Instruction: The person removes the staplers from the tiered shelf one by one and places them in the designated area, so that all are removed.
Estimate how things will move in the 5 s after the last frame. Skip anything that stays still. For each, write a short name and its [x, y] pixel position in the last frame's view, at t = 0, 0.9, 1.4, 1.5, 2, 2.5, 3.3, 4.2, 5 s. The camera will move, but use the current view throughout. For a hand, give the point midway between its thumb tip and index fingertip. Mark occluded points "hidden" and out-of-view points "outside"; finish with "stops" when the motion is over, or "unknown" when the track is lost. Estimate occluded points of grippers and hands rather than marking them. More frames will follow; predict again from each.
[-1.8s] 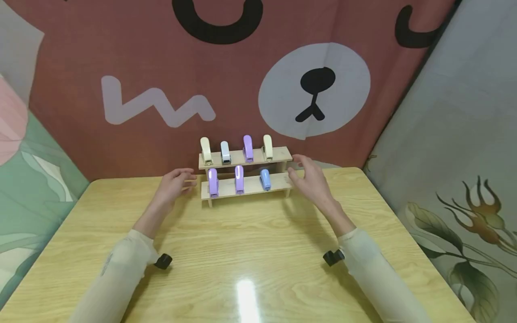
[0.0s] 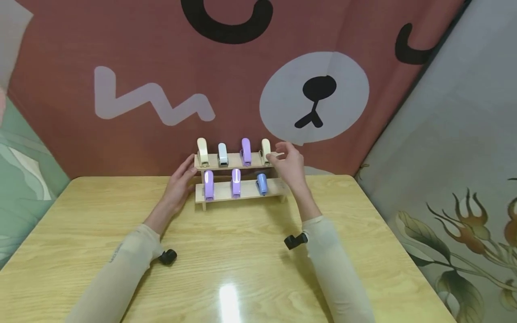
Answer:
cream mini stapler: [266, 151] [266, 151] [266, 151] [266, 151] [273, 148] [293, 149] [333, 168] [350, 179] [349, 179]
right hand: [273, 151] [268, 157] [268, 158] [268, 158] [276, 156] [296, 157] [339, 175] [356, 185] [355, 186]

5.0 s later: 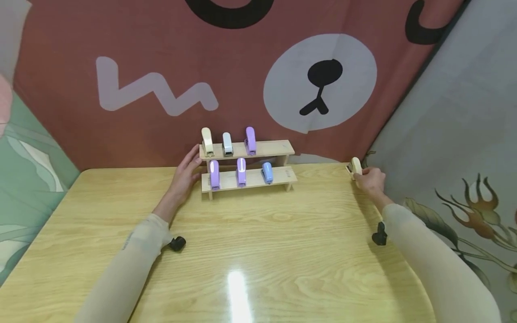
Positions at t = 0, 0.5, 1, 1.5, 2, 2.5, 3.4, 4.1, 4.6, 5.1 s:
right hand: [361, 175] [362, 176] [359, 159] [334, 149] [303, 153] [276, 153] [253, 149] stops

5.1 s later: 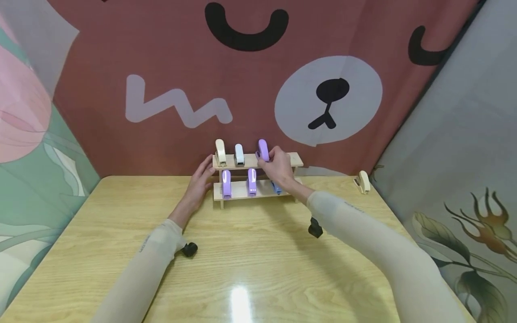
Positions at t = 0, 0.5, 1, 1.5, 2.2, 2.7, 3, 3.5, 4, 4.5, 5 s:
purple mini stapler: [263, 151] [276, 148] [303, 147] [332, 153] [347, 173] [353, 179] stops
right hand: [266, 160] [278, 157] [306, 157] [335, 162] [351, 180] [353, 189] [353, 189] [352, 189] [352, 190] [354, 186] [346, 181]

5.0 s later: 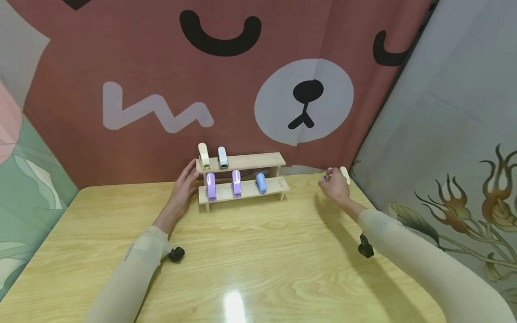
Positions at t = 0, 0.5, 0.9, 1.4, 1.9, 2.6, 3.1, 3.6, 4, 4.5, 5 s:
right hand: [327, 177] [309, 176] [297, 174] [280, 172] [265, 167] [238, 164] [227, 161] [225, 161] [224, 162] [225, 163] [230, 160]

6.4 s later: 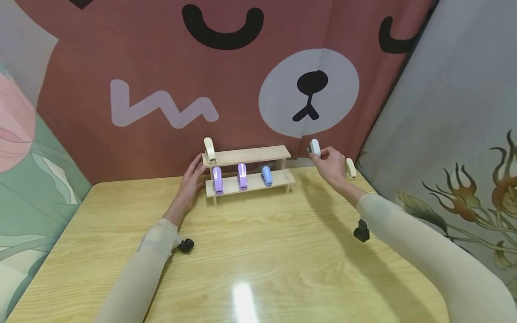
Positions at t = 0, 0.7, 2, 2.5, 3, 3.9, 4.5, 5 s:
pale blue mini stapler: [315, 148] [327, 163] [325, 170] stops
right hand: [318, 155] [330, 170] [328, 176] [327, 178] [328, 172] [278, 156] [233, 156] [215, 156]

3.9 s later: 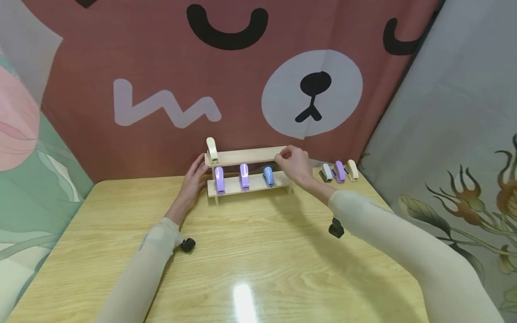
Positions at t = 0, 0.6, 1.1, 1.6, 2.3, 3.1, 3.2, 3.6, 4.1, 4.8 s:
cream mini stapler: [212, 150] [212, 150] [212, 148] [212, 149] [212, 149] [217, 145] [219, 144] [234, 141] [258, 139] [301, 144]
right hand: [280, 157] [235, 157] [218, 156] [213, 158] [215, 160] [219, 155] [222, 154] [236, 153] [260, 150] [304, 154]

